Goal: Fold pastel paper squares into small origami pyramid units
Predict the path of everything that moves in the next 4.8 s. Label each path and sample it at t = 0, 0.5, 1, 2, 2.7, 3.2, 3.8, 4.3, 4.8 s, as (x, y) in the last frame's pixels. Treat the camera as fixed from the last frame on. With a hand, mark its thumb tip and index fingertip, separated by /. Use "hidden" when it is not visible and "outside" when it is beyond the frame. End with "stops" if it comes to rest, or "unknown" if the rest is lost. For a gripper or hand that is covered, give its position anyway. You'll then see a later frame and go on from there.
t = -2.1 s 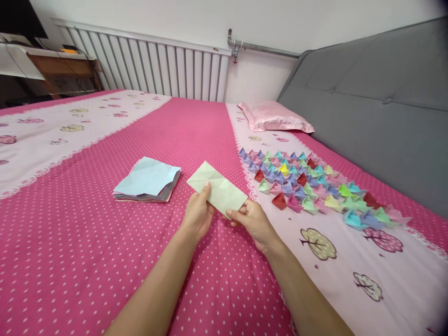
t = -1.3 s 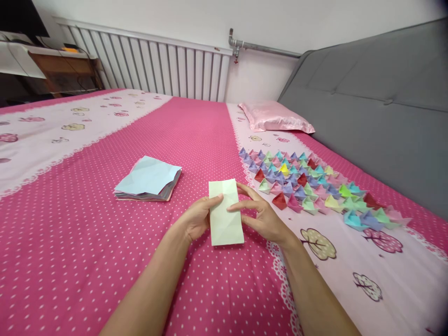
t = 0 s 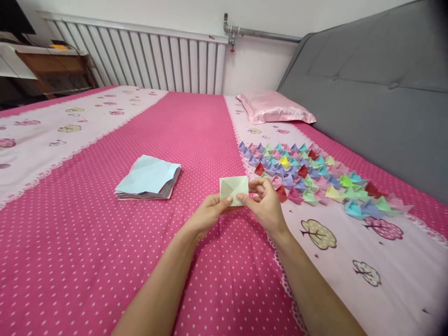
pale green origami paper: (234, 189) (242, 198) (246, 204) (246, 205) (244, 204) (251, 193) (239, 198) (240, 198) (238, 188)
left hand: (239, 199)/(246, 200) (239, 199)/(241, 205) (243, 199)/(243, 204) (252, 216)/(240, 224) (262, 225)/(257, 224) (250, 207)/(248, 213) (238, 199)/(242, 197) (236, 195)/(240, 194) (225, 185)/(231, 184)
right hand: (238, 195)/(247, 183) (248, 191)/(245, 186) (244, 192)/(244, 199) (250, 185)/(252, 198) (250, 185)/(252, 198) (261, 179)/(259, 191) (242, 195)/(241, 192) (249, 188)/(246, 188) (239, 201)/(241, 185)

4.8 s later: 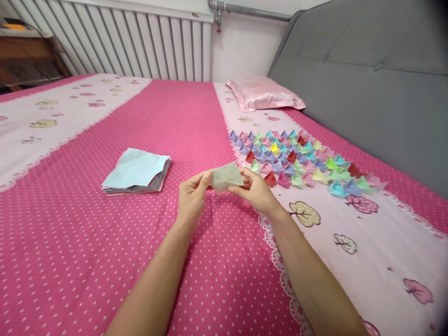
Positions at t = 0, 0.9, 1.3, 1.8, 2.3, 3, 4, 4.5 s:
pale green origami paper: (227, 176) (229, 170) (232, 174) (225, 180) (209, 173) (210, 168) (214, 173) (208, 166)
left hand: (213, 173)/(220, 173) (219, 179)/(219, 172) (222, 182)/(223, 173) (224, 184)/(222, 171) (203, 172)/(211, 163) (222, 183)/(226, 177) (223, 184)/(223, 186) (213, 177)/(211, 185)
right hand: (228, 189)/(230, 173) (241, 175)/(250, 167) (236, 177)/(236, 173) (237, 182)/(228, 181) (231, 186)/(222, 182) (227, 181)/(224, 179) (227, 185)/(234, 177) (231, 179)/(229, 168)

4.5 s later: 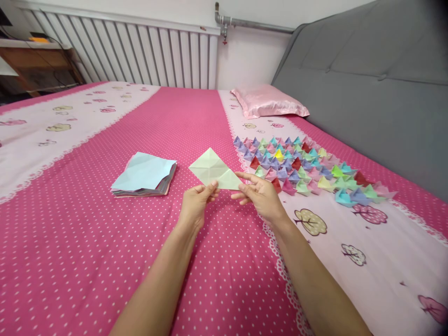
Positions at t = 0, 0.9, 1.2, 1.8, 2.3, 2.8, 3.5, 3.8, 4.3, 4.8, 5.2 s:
pale green origami paper: (215, 171) (231, 181) (234, 178) (231, 179) (233, 178) (231, 180) (230, 181) (227, 180) (228, 175) (230, 185) (236, 197)
left hand: (219, 181)/(217, 189) (221, 189)/(224, 183) (228, 190)/(228, 177) (228, 189)/(231, 180) (236, 191)/(232, 176) (239, 193)/(236, 194) (239, 195)/(236, 199) (235, 191)/(231, 196) (227, 188)/(225, 192) (222, 184)/(225, 190) (230, 189)/(231, 198)
right hand: (237, 184)/(235, 173) (234, 196)/(236, 167) (242, 189)/(236, 184) (239, 194)/(235, 189) (238, 187)/(244, 185) (243, 183)/(250, 174) (248, 179)/(251, 181) (254, 174)/(252, 178) (255, 175)/(255, 166) (234, 195)/(237, 175) (246, 180)/(243, 174)

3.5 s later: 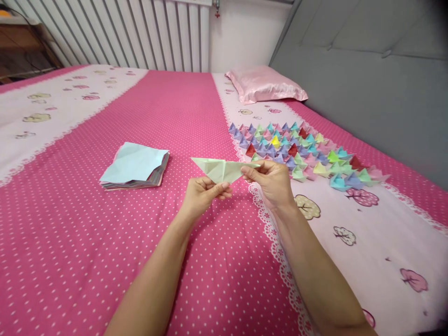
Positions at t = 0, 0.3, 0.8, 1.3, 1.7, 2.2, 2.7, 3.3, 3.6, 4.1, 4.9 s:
pale green origami paper: (223, 170) (220, 169) (220, 164) (223, 174) (229, 186) (227, 188) (228, 184) (235, 181) (231, 186) (221, 180) (226, 188)
left hand: (232, 183)/(230, 188) (227, 180)/(224, 185) (220, 177)/(218, 181) (214, 173)/(218, 179) (223, 178)/(224, 187) (220, 178)/(222, 189) (221, 177)/(222, 186) (239, 183)/(240, 172) (230, 183)/(230, 168) (214, 176)/(222, 161) (233, 182)/(232, 182)
right hand: (241, 167)/(244, 169) (247, 162)/(245, 166) (248, 162)/(248, 153) (227, 184)/(229, 164) (239, 168)/(236, 162) (235, 167)/(232, 163) (225, 182)/(222, 166) (233, 178)/(228, 171) (233, 177)/(224, 170) (228, 187)/(217, 169) (232, 174)/(231, 172)

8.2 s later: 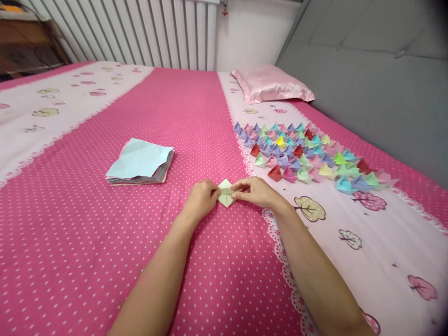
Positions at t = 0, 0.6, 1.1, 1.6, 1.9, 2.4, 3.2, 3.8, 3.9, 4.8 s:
pale green origami paper: (225, 193) (227, 193) (226, 194) (226, 193) (226, 193) (225, 192) (225, 182) (225, 181) stops
left hand: (218, 191)/(220, 196) (214, 190)/(219, 189) (219, 192)/(221, 191) (208, 194)/(219, 191) (205, 194)/(219, 190) (205, 197)/(219, 188) (224, 187)/(223, 184) (224, 187)/(224, 184) (224, 187)/(225, 183) (224, 181)/(229, 183)
right hand: (232, 197)/(229, 191) (235, 192)/(232, 185) (232, 192)/(230, 189) (247, 195)/(232, 190) (248, 196)/(230, 189) (238, 191)/(228, 187) (233, 185)/(231, 166) (233, 180)/(230, 173) (232, 183)/(230, 174) (229, 185)/(227, 182)

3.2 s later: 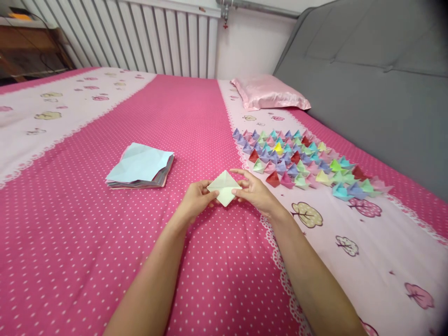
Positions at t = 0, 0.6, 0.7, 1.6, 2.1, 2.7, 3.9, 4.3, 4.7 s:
left hand: (223, 192)/(223, 189) (223, 192)/(223, 189) (224, 192)/(224, 188) (223, 187)/(228, 189) (227, 191)/(224, 200) (225, 191)/(224, 199) (225, 189)/(223, 187) (225, 190)/(224, 193) (223, 188)/(224, 188)
right hand: (232, 191)/(230, 171) (232, 186)/(229, 178) (231, 188)/(229, 179) (228, 190)/(227, 187) (226, 190)/(229, 171) (236, 185)/(233, 174) (231, 187)/(224, 183) (229, 188)/(227, 188) (233, 184)/(232, 184)

